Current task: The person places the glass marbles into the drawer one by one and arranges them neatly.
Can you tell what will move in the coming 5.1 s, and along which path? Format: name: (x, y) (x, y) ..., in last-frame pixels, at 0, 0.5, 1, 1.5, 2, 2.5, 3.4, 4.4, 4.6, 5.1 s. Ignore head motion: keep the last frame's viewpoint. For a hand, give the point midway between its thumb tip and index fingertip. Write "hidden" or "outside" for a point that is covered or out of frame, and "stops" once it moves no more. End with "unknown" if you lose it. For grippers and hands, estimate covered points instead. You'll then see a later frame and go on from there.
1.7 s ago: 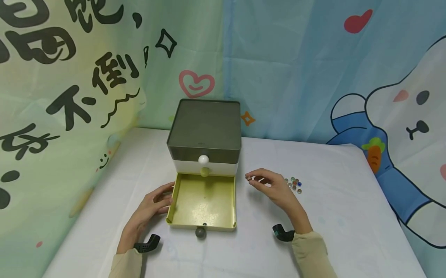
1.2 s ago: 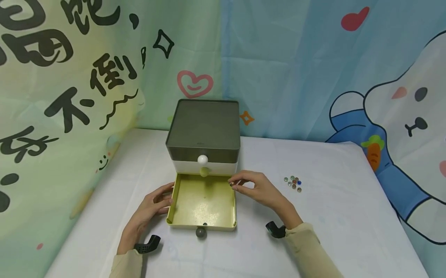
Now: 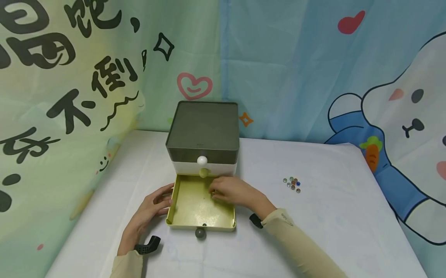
dark olive glass marble: (213, 192) (211, 194) (210, 194) (211, 196) (206, 223) stops
right hand: (218, 194) (217, 197) (216, 198) (216, 198) (216, 197) (216, 195) (227, 192) (267, 179) (275, 176) (293, 172)

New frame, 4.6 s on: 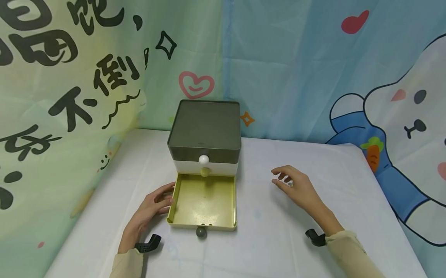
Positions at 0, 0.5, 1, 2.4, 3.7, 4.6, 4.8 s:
blue glass marble: (300, 183) (300, 183) (300, 183) (299, 183) (280, 186) (243, 190) (237, 188)
right hand: (276, 176) (295, 172) (305, 174) (302, 183) (283, 187) (247, 191) (240, 191)

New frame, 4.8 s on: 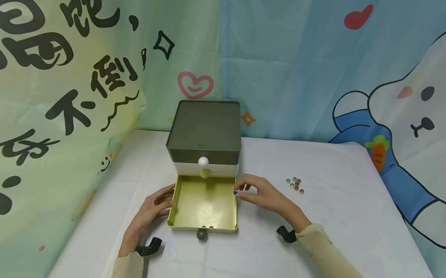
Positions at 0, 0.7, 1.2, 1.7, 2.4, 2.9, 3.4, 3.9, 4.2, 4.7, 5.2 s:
blue glass marble: (236, 192) (217, 193) (214, 193) (214, 193) (216, 192) (216, 192) (212, 220) stops
right hand: (240, 193) (223, 193) (219, 193) (218, 193) (219, 195) (218, 195) (219, 194) (227, 190) (238, 188) (256, 185) (280, 180)

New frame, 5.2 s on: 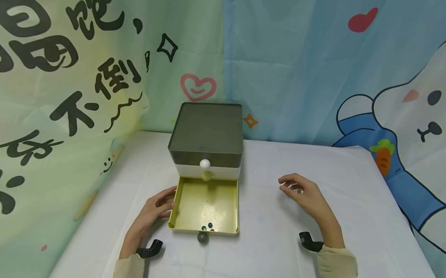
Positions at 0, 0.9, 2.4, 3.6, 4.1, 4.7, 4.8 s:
amber glass marble: (304, 195) (304, 195) (305, 193) (256, 195) (233, 199) (217, 201) (216, 201)
right hand: (282, 183) (311, 184) (307, 192) (261, 193) (239, 198) (223, 200) (221, 200)

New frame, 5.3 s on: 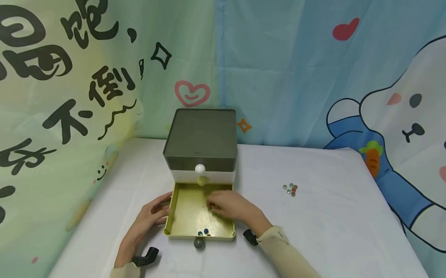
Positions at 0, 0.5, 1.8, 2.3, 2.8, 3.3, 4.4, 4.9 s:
amber glass marble: (210, 207) (211, 208) (209, 230) stops
right hand: (216, 207) (218, 207) (219, 204) (232, 198) (255, 191) (274, 183) (302, 186) (299, 185)

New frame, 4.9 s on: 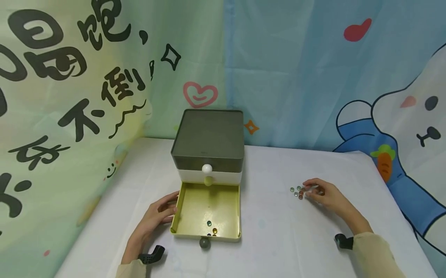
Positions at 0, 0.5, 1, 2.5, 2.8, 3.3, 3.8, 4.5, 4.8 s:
reddish-orange glass marble: (303, 189) (303, 189) (302, 191) (271, 191) (257, 195) (239, 199) (224, 203) (211, 206) (211, 206)
right hand: (307, 187) (305, 188) (306, 189) (277, 190) (265, 195) (246, 198) (230, 203) (218, 207) (218, 206)

